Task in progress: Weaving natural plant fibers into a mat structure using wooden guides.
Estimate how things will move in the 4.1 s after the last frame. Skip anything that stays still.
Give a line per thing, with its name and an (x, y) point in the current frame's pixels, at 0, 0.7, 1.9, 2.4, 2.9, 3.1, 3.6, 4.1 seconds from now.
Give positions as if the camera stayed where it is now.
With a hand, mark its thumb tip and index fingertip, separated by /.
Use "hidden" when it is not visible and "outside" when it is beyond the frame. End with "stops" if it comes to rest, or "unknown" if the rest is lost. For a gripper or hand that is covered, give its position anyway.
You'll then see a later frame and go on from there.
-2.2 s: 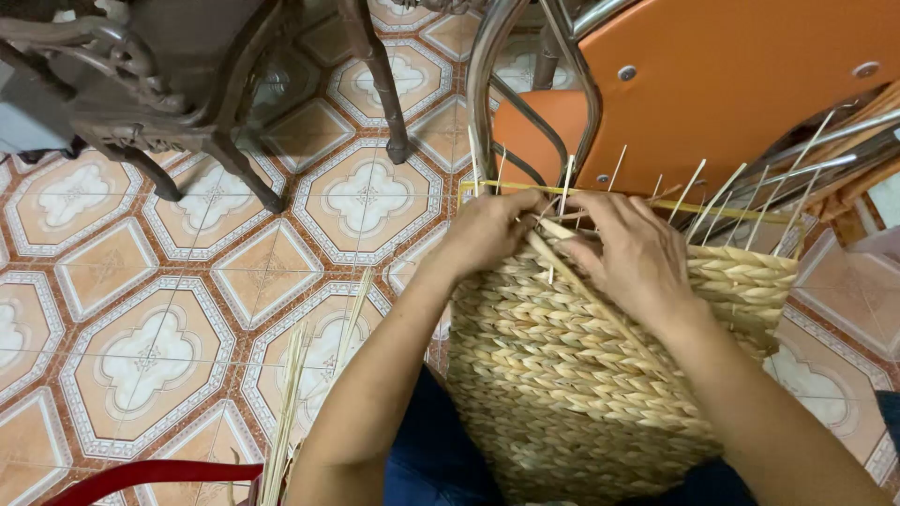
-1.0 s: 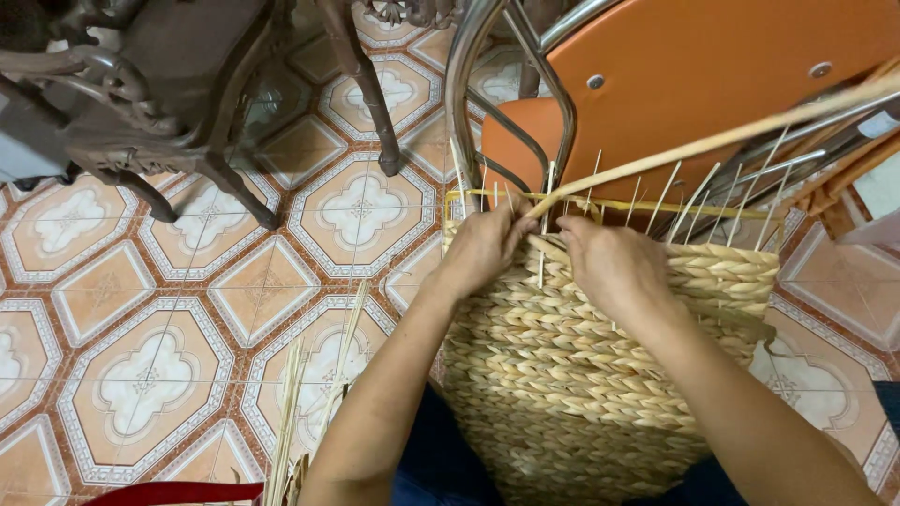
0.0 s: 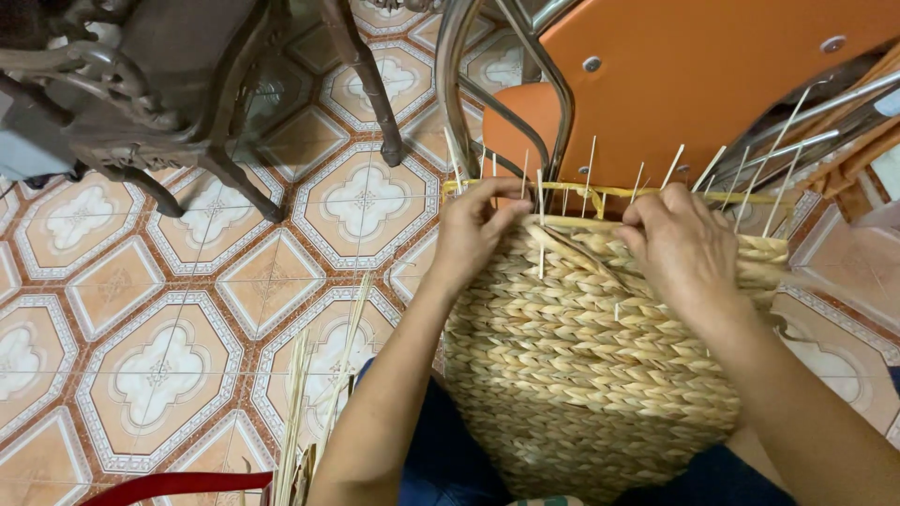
woven fiber mat on yellow frame: (598, 344) (590, 336) (592, 332) (594, 334) (585, 336) stops
long dried fiber strand: (591, 225) (568, 228) (614, 270) (600, 213) (693, 128) (683, 126) (702, 230) (691, 214)
long dried fiber strand: (591, 259) (673, 158) (599, 214) (585, 225) (571, 236) (581, 240) (606, 251) (590, 247)
left hand: (524, 203)/(525, 189) (554, 210)/(540, 205) (527, 213)/(530, 200) (580, 219)/(570, 210) (563, 205)/(557, 200) (558, 209)/(555, 214) (577, 218)/(584, 203) (566, 216)/(566, 188)
right hand: (618, 238)/(638, 226) (579, 231)/(583, 217) (629, 235)/(652, 221) (611, 220)/(617, 201) (581, 224)/(585, 216) (570, 215)/(568, 206) (615, 237)/(630, 216) (583, 276)/(603, 237)

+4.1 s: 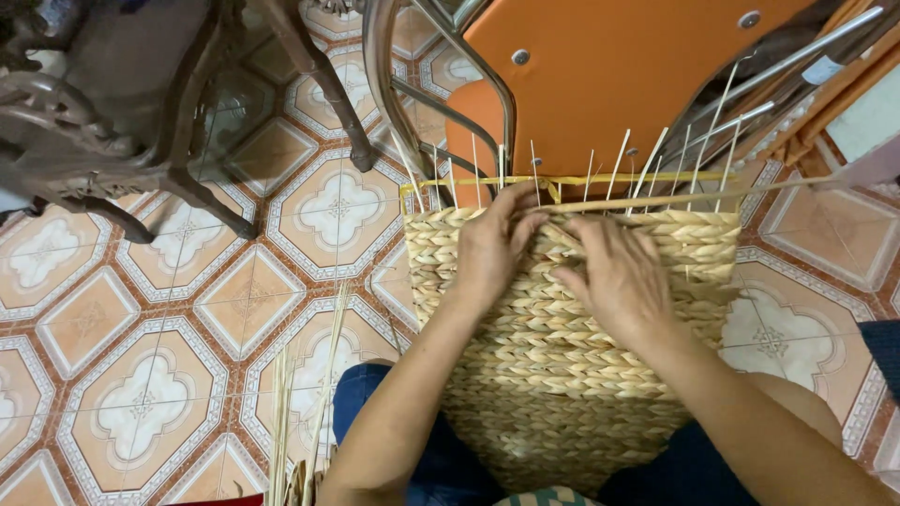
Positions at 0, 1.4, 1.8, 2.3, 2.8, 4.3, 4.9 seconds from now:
woven fiber mat on yellow frame: (562, 326) (565, 317) (566, 325) (564, 328) (585, 352) (606, 360) (578, 353)
long dried fiber strand: (661, 200) (582, 325) (635, 174) (438, 303) (424, 253) (741, 240) (796, 246)
long dried fiber strand: (565, 240) hidden (576, 241) (570, 241) (625, 276) (680, 317) (652, 306)
left hand: (537, 212)/(534, 184) (555, 207)/(548, 201) (551, 207)/(541, 209) (548, 209)/(547, 209) (572, 218)/(564, 211) (520, 239)/(525, 229) (570, 272)/(591, 220)
right hand: (560, 270)/(577, 229) (589, 197)/(582, 185) (567, 199)/(568, 195) (584, 195)/(591, 187) (649, 182)/(644, 178) (858, 214)/(836, 226) outside/(883, 238)

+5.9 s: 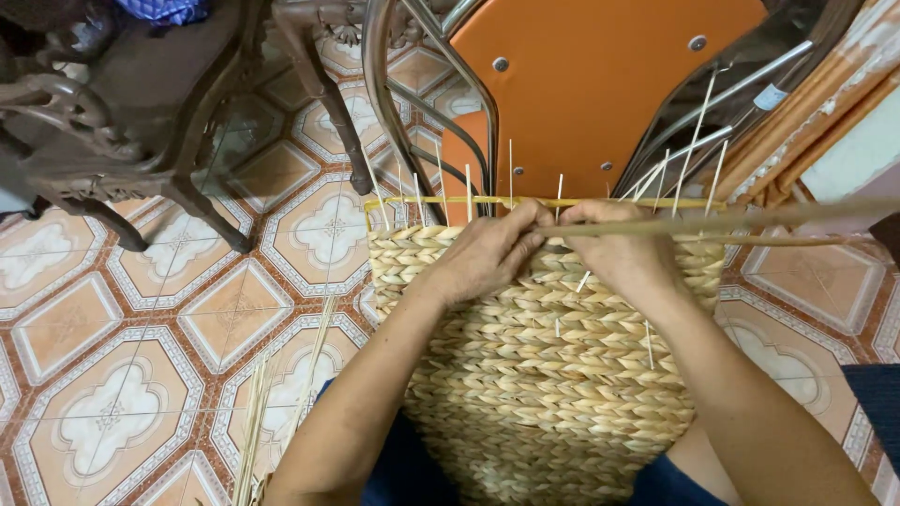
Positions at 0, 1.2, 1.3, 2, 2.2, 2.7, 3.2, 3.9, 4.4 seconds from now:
long dried fiber strand: (773, 240) (733, 321) (722, 329) (594, 263) (612, 237) (709, 159) (659, 171) (734, 225) (710, 241)
long dried fiber strand: (703, 222) (658, 114) (638, 110) (661, 242) (637, 240) (580, 237) (583, 239) (628, 266) (603, 268)
left hand: (541, 233)/(540, 233) (550, 215)/(546, 216) (546, 211)/(542, 214) (551, 208)/(552, 208) (566, 233)/(568, 228) (556, 209)/(554, 213) (563, 209)/(561, 206) (584, 228)/(578, 220) (561, 209)/(555, 196)
right hand: (564, 232)/(563, 234) (561, 234)/(569, 235) (557, 239)/(559, 233) (599, 289)/(615, 261) (621, 246)/(631, 238) (589, 202)/(586, 202) (604, 246)/(596, 236) (662, 209)/(653, 206) (638, 295)/(619, 291)

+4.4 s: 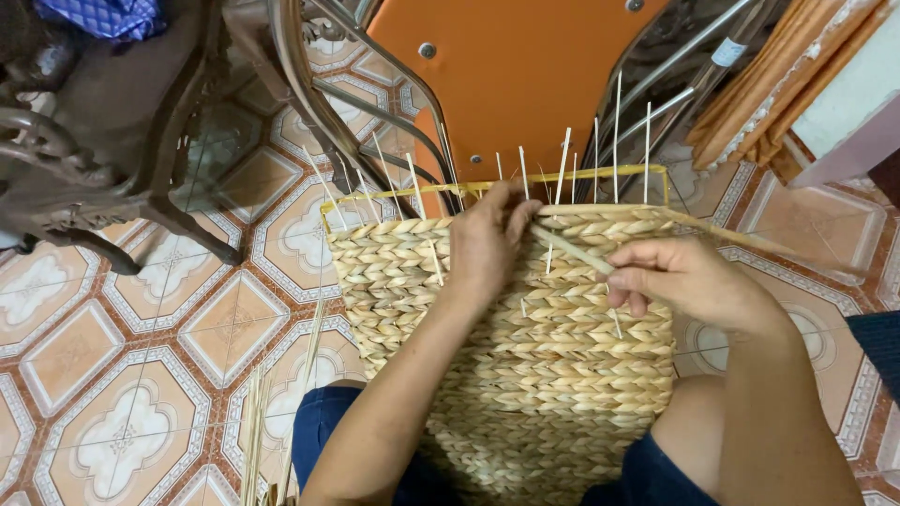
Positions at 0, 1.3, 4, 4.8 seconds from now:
woven fiber mat on yellow frame: (513, 340) (517, 334) (523, 335) (531, 357)
long dried fiber strand: (689, 219) (618, 272) hidden (667, 295)
long dried fiber strand: (584, 256) (597, 206) hidden (725, 223)
left hand: (532, 200)/(525, 186) (563, 194)/(557, 194) (250, 404)/(256, 398) (546, 221)/(545, 206)
right hand: (621, 282)/(602, 279) (613, 214)/(640, 210) (575, 246)/(575, 245) (826, 177)/(824, 179)

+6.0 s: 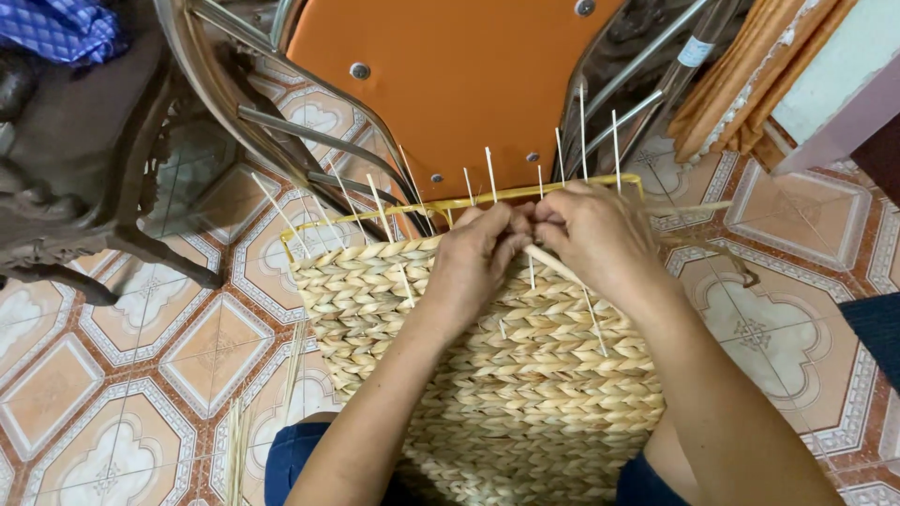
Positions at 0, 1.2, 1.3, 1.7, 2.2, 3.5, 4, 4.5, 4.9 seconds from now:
long dried fiber strand: (562, 270) (603, 273) (611, 286) (612, 294) (596, 221) hidden hidden hidden (648, 267)
long dried fiber strand: (689, 209) (570, 238) (590, 240) (598, 239) hidden (605, 255) (593, 230) (612, 237) (626, 242)
pale dried fiber strand: hidden (570, 210) (591, 218) (591, 219) hidden (591, 216) (635, 178) (685, 134) (687, 167)
left hand: (528, 234)/(520, 228) (537, 214)/(534, 215) (546, 218)/(547, 217) (516, 206)/(515, 198) (570, 220)/(570, 217) (572, 201)/(566, 197) (574, 205)/(573, 206) (583, 215)/(572, 208) (585, 209)/(575, 211)
right hand: (540, 234)/(546, 222) (579, 229)/(585, 205) (605, 230)/(618, 211) (615, 226)/(641, 210) (597, 232)/(599, 231) (608, 226)/(614, 219) (612, 243)/(618, 238) (606, 207)/(599, 186) (620, 201)/(611, 188)

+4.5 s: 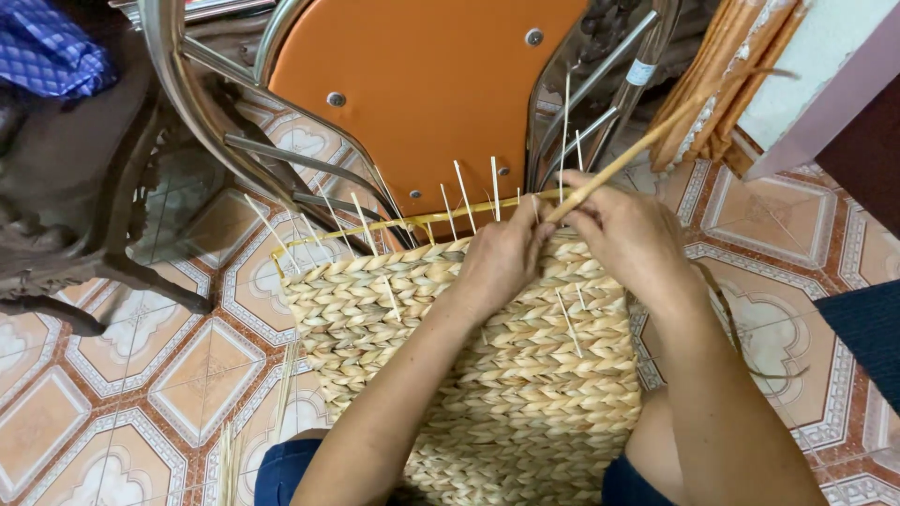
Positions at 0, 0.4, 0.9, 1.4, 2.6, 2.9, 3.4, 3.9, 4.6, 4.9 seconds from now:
long dried fiber strand: hidden (616, 271) (639, 279) hidden hidden hidden hidden hidden hidden hidden
long dried fiber strand: (581, 244) (595, 248) (603, 241) (577, 233) (623, 217) (596, 220) hidden hidden hidden hidden
pale dried fiber strand: (640, 145) (643, 175) (578, 221) (574, 219) (596, 231) (602, 234) (631, 226) (602, 145) (563, 135) (596, 219)
left hand: (551, 224)/(541, 218) (554, 218)/(546, 220) (546, 200)/(547, 200) (554, 204)/(552, 202) (591, 217)/(595, 202) (570, 199)/(569, 197) (584, 210)/(576, 208) (597, 241)/(580, 228) (585, 216)/(573, 206) (586, 215)/(565, 205)
right hand: (573, 215)/(566, 196) (585, 209)/(576, 197) (602, 226)/(613, 227) (598, 244)/(603, 228) (607, 229)/(616, 210) (611, 221)/(612, 216) (636, 241)/(636, 228) (580, 198)/(583, 184) (588, 200)/(569, 191) (615, 187)/(603, 181)

